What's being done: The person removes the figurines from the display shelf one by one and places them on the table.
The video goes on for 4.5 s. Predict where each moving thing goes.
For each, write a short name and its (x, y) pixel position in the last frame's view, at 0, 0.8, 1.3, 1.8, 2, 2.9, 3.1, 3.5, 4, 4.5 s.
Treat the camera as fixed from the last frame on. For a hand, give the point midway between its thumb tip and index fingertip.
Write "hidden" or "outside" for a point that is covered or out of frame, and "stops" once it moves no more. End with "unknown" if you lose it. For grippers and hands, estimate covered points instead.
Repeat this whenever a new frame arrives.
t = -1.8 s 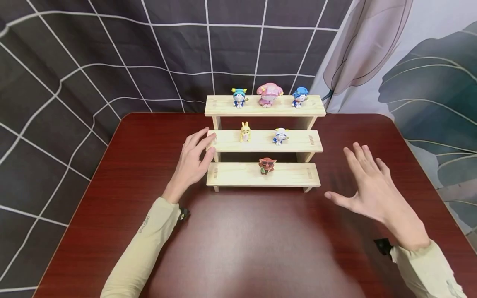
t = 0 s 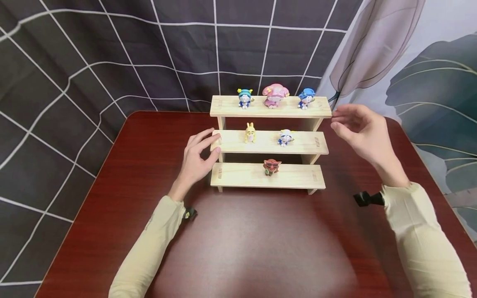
blue-hat figurine: (306, 98) (306, 98) (306, 98) (306, 98) (306, 98) (306, 99) (306, 99) (307, 101) (308, 104) (304, 112)
right hand: (339, 117) (326, 96) (319, 94) (314, 94) (313, 94) (311, 95) (311, 96) (311, 98) (312, 103) (309, 111)

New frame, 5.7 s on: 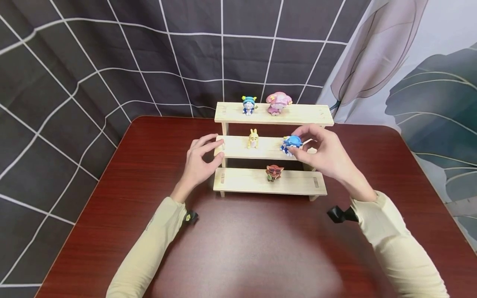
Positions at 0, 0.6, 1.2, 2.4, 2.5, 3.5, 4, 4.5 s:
blue-hat figurine: (292, 144) (282, 159) (268, 177) (241, 205) (239, 207) (229, 219) stops
right hand: (295, 144) (287, 160) (270, 180) (242, 207) (240, 209) (231, 221) stops

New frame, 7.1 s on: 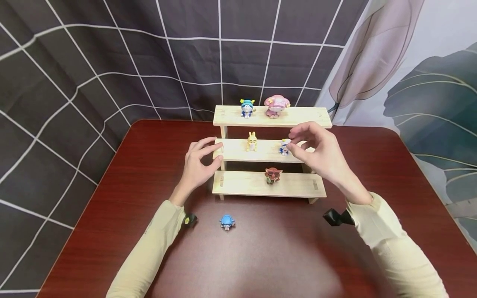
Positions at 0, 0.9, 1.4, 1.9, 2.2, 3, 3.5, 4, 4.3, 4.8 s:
right hand: (294, 139) (300, 114) (295, 106) (289, 105) (288, 103) (281, 102) (281, 104) (281, 104) (283, 105) (286, 112)

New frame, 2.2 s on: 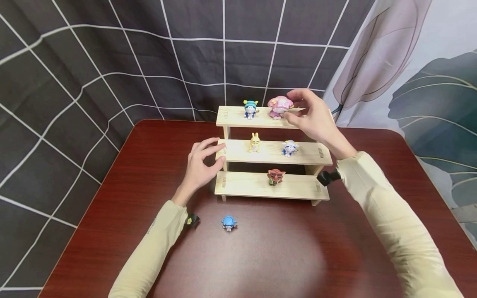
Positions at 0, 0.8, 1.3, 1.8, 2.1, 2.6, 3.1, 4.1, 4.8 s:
pink figurine: (279, 107) (280, 107) (280, 107) (281, 108) (281, 110) (284, 114) (284, 122) (280, 137) (277, 148)
right hand: (291, 104) (285, 103) (285, 105) (285, 105) (286, 107) (289, 113) (290, 120) (285, 137) (281, 148)

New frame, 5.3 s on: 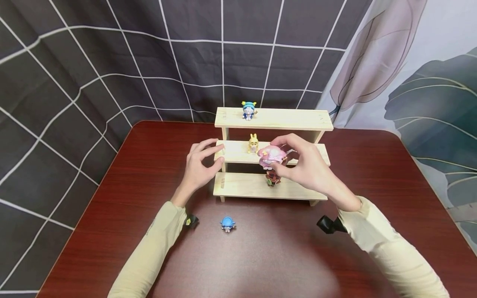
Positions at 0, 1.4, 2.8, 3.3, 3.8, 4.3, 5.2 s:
pink figurine: (272, 156) (262, 185) (257, 207) (256, 212) (255, 215) (254, 218) (252, 220)
right hand: (276, 156) (266, 187) (260, 209) (260, 214) (259, 218) (257, 221) (256, 225)

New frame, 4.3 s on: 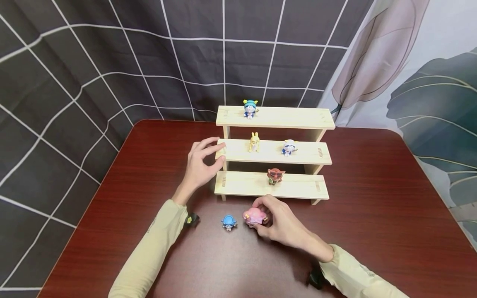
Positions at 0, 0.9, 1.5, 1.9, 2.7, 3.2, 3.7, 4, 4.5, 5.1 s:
right hand: (258, 219) (257, 223) (257, 224) (257, 224) (269, 223) (277, 221) (283, 188) (283, 178) (284, 155) (279, 125)

